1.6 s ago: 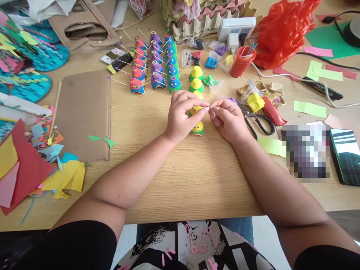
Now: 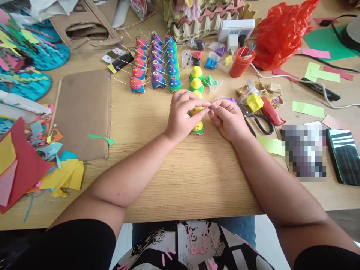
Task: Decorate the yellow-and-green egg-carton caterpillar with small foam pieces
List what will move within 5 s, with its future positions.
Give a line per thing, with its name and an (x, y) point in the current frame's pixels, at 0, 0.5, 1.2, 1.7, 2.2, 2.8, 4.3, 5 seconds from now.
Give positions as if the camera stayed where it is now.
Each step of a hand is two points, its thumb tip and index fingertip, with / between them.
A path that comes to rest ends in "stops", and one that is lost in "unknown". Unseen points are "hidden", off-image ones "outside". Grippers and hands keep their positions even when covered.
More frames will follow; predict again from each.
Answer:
tiny foam eye piece: (210, 107) (209, 108) (209, 108) (209, 107) (209, 107) (203, 111) (197, 112) (197, 111)
left hand: (208, 107)/(208, 105) (207, 106)/(206, 105) (208, 107)/(209, 104) (207, 106)/(208, 105) (206, 105)/(206, 105) (191, 94)/(197, 94) (196, 88)/(199, 96) (195, 92)/(199, 98)
right hand: (211, 102)/(211, 109) (211, 102)/(210, 109) (210, 103)/(210, 108) (211, 103)/(211, 110) (209, 104)/(211, 108) (201, 108)/(205, 111) (192, 111)/(199, 112) (194, 109)/(201, 111)

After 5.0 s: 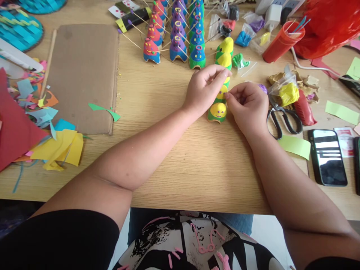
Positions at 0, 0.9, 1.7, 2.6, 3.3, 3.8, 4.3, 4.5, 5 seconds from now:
left hand: (225, 70)/(229, 79) (226, 68)/(229, 76) (230, 63)/(226, 77) (233, 62)/(228, 75) (234, 72)/(234, 80) (235, 73)/(236, 81) (240, 75)/(236, 82) (244, 83)/(239, 84) (244, 86)/(238, 88)
right hand: (220, 92)/(228, 96) (230, 86)/(227, 95) (228, 87)/(225, 97) (266, 75)/(240, 98) (280, 64)/(255, 99) (261, 73)/(246, 89) (261, 74)/(243, 94) (262, 73)/(241, 98) (258, 76)/(235, 100)

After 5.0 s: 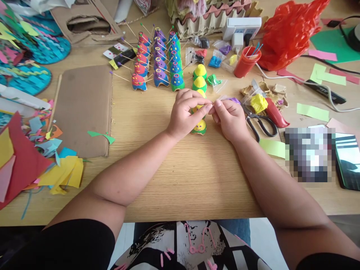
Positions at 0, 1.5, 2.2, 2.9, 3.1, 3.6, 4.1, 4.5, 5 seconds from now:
left hand: (211, 104)/(211, 105) (214, 107)/(211, 106) (213, 105)/(209, 105) (212, 105)/(211, 105) (208, 100)/(211, 100) (203, 96)/(205, 96) (200, 94)/(202, 93) stops
right hand: (217, 98)/(209, 115) (218, 97)/(213, 116) (215, 100)/(212, 112) (214, 102)/(214, 111) (217, 99)/(217, 108) (218, 97)/(221, 109) (215, 100)/(216, 106) (218, 95)/(221, 106) (217, 95)/(217, 109)

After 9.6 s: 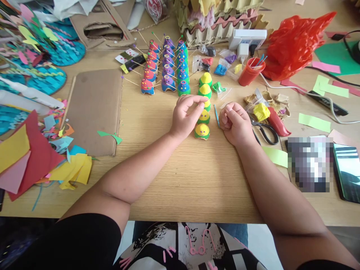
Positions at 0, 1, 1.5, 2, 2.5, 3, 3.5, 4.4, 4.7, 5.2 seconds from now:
left hand: (205, 101)/(207, 102) (205, 102)/(208, 102) (205, 102)/(207, 102) (205, 102)/(207, 101) (205, 102)/(207, 102) (205, 102)/(208, 102) (213, 110)/(214, 108) (215, 110)/(212, 110) (215, 111)/(212, 110) (210, 107)/(212, 107)
right hand: (226, 104)/(227, 114) (226, 103)/(226, 112) (228, 100)/(227, 116) (221, 106)/(224, 116) (223, 103)/(223, 121) (222, 104)/(222, 119) (223, 105)/(216, 119) (220, 108)/(218, 114) (218, 109)/(218, 114) (222, 104)/(221, 114)

